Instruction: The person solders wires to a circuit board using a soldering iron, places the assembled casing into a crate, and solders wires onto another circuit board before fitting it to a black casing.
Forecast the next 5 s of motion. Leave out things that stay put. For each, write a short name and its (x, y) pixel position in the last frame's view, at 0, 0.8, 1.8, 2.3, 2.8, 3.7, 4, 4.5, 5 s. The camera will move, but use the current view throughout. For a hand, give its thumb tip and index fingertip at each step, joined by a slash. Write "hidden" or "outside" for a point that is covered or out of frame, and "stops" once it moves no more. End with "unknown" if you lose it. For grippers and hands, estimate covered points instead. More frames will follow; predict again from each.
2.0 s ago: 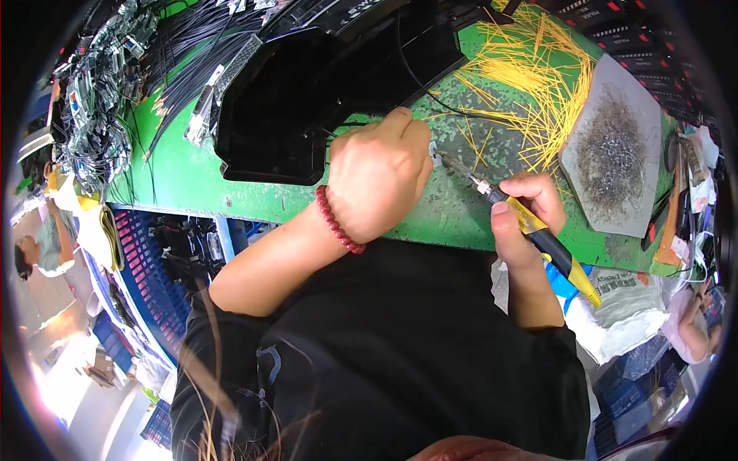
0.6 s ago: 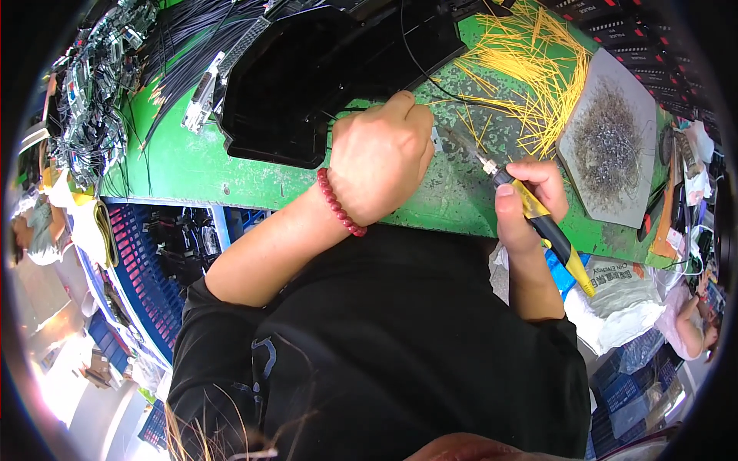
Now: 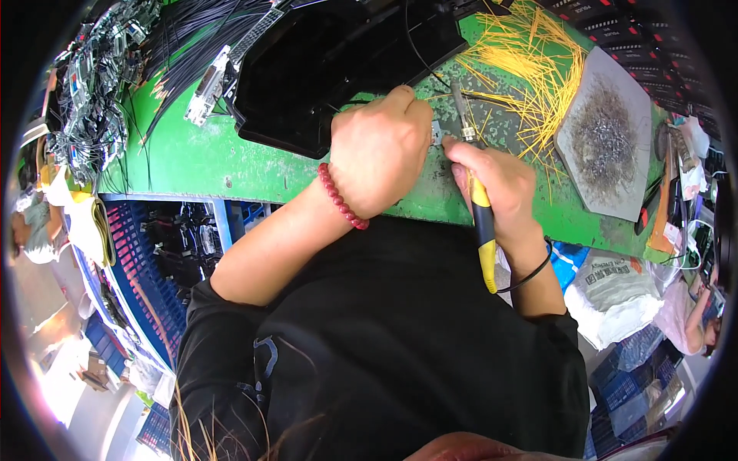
yellow and black soldering iron: (479, 194) (527, 206) (527, 208) (523, 207) (528, 211) (495, 199) (481, 198) (483, 197) (490, 183)
right hand: (459, 167)/(450, 150) (508, 190)/(500, 135) (501, 184)/(506, 162) (485, 188)/(499, 173) (493, 196)/(515, 176) (460, 171)/(465, 157) (452, 174)/(453, 161) (448, 171)/(450, 158) (450, 160)/(458, 137)

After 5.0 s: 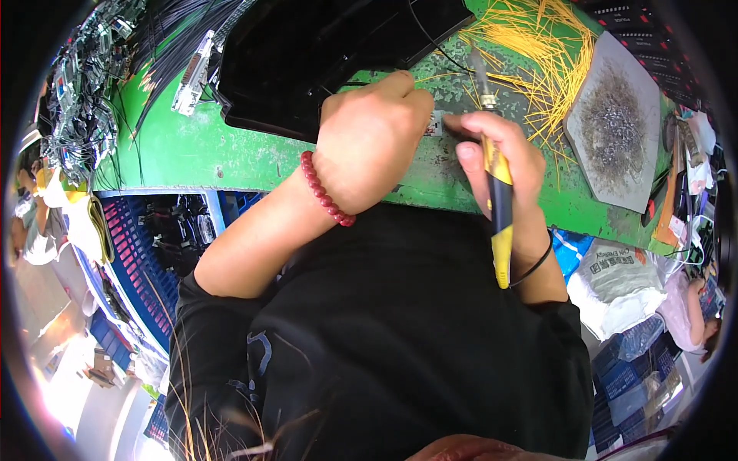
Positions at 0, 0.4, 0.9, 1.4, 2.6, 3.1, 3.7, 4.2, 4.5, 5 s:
yellow and black soldering iron: (497, 168) (566, 180) (545, 175) (542, 175) (512, 148) (498, 85) (551, 149) (552, 160) (549, 161) (549, 173)
small wired circuit board: (435, 122) (434, 123) hidden hidden (447, 120) (446, 109) hidden hidden hidden hidden
right hand: (454, 143)/(463, 118) (546, 158)/(525, 128) (510, 169)/(516, 142) (504, 166)/(511, 141) (468, 117)/(489, 95) (480, 69)/(473, 40) (513, 118)/(530, 98) (491, 136)/(516, 98) (483, 138)/(526, 100) (475, 162)/(508, 115)

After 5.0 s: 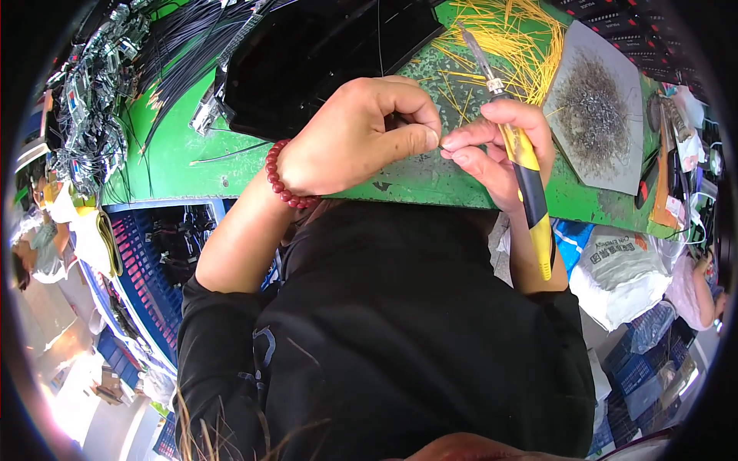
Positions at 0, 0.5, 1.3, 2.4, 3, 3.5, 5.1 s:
yellow and black soldering iron: (521, 156) (501, 162) (535, 188) (532, 187) (529, 183) (533, 189) (453, 158)
left hand: (439, 142)/(429, 138) (427, 141)/(421, 135) (419, 123)/(414, 120) stops
right hand: (452, 154)/(476, 107) (454, 139)/(473, 109) (501, 173)/(513, 159) (493, 173)/(505, 159) (490, 171)/(501, 157) (494, 174)/(506, 160) (400, 113)/(416, 95)

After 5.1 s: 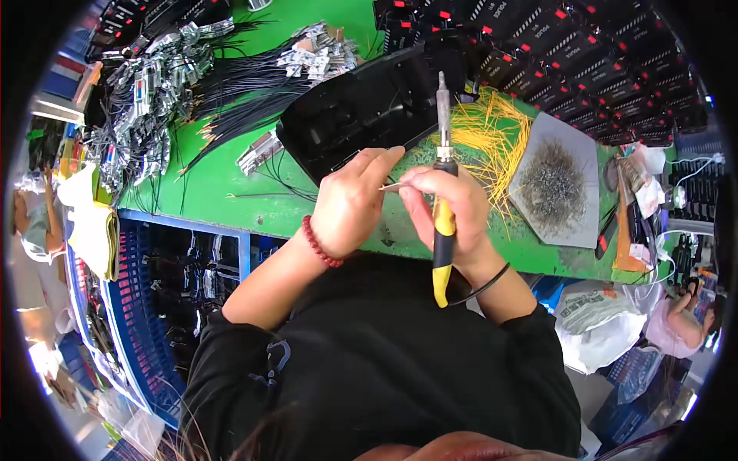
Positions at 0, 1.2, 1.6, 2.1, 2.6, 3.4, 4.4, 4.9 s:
yellow and black soldering iron: (444, 210) (518, 226) (490, 235) (425, 165) (410, 146) (366, 161) (458, 221) (472, 198)
black plastic casing: (371, 113) (446, 158) (393, 106) (321, 216) (146, 322) (197, 367) hidden hidden
small wired circuit board: hidden hidden (412, 213) (394, 311) hidden hidden hidden hidden
left hand: (382, 179)/(402, 149) (423, 120)/(413, 118) (329, 119)/(322, 120) (248, 216)/(236, 178) (153, 338)/(152, 337) (201, 353)/(201, 356) (254, 134)/(253, 131) (334, 158)/(343, 148)
right hand: (413, 183)/(427, 170) (493, 212)/(488, 186) (463, 208)/(476, 158) (396, 171)/(383, 137) (348, 125)/(348, 101) (325, 145)/(323, 124) (428, 211)/(428, 196) (436, 198)/(444, 173)

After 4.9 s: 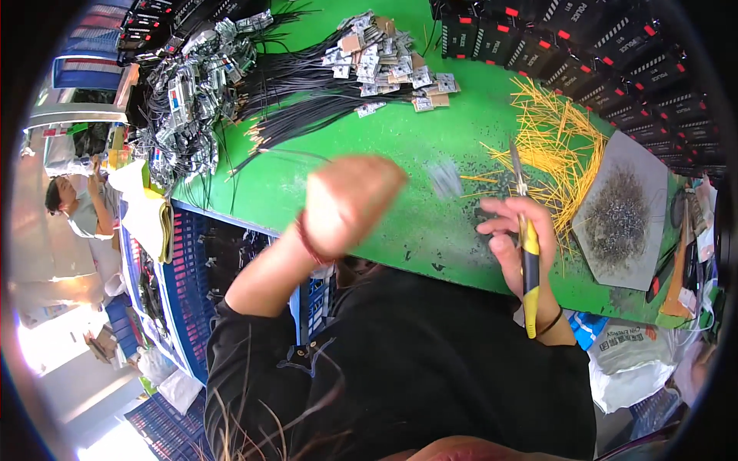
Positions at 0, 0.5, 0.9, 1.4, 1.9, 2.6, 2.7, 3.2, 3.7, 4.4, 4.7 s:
yellow and black soldering iron: (529, 242) (467, 232) (630, 270) (633, 316) (640, 294) (646, 292) (619, 278) (526, 265) (530, 271) (577, 283) (572, 280)
small circuit board with black wire: (443, 179) (448, 211) (451, 210) stops
short yellow wire: hidden hidden hidden hidden (477, 193) (443, 212) (442, 215) (447, 212) (448, 212) hidden hidden
left hand: (384, 182)/(393, 173) (359, 195)/(359, 190) (491, 240)/(497, 233) (542, 245)/(547, 241) (468, 200)/(472, 190) (435, 214)/(437, 210) (434, 218)/(435, 214) (438, 216)/(437, 215) (438, 215)/(437, 216) (481, 186)/(480, 183) (464, 192)/(460, 189)
right hand: (491, 236)/(504, 208) (456, 216)/(455, 202) (637, 275)/(632, 224) (635, 294)/(642, 284) (638, 262)/(643, 262) (640, 259)/(645, 258) (609, 259)/(616, 253) (498, 256)/(512, 242) (505, 263)/(519, 246) (564, 268)/(572, 256) (554, 267)/(565, 254)

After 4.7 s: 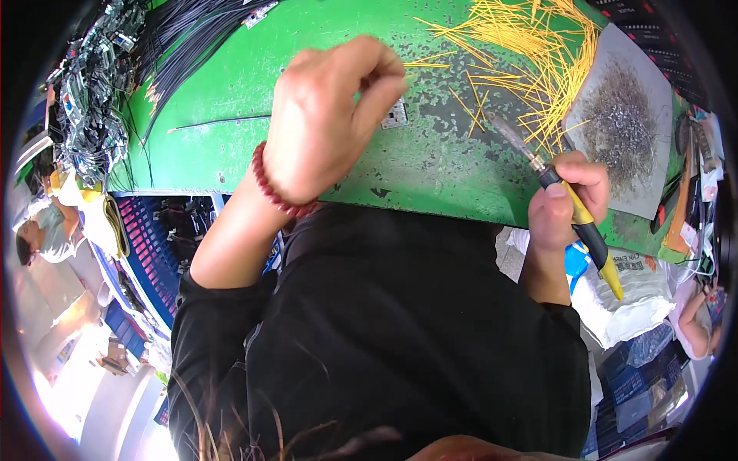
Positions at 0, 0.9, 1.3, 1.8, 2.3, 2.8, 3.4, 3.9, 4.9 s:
yellow and black soldering iron: (574, 207) (506, 193) (512, 184) (471, 141) (471, 133) (690, 188) hidden (626, 125) (483, 155)
short yellow wire: (406, 76) (390, 127) (379, 131) (367, 134) (354, 139) (354, 139) (354, 139) (354, 139) hidden
chrome light piece with black wires: hidden hidden hidden hidden (73, 94) hidden hidden hidden (184, 126)
left hand: (396, 85)/(388, 83) (377, 128)/(372, 131) (373, 127)/(372, 129) (372, 127)/(362, 133) (79, 104)/(67, 93) unknown
right hand: (549, 187)/(561, 169) (465, 177)/(483, 157) (476, 172)/(499, 139) (437, 117)/(430, 89) (431, 108)/(427, 86) (644, 80)/(664, 46) unknown

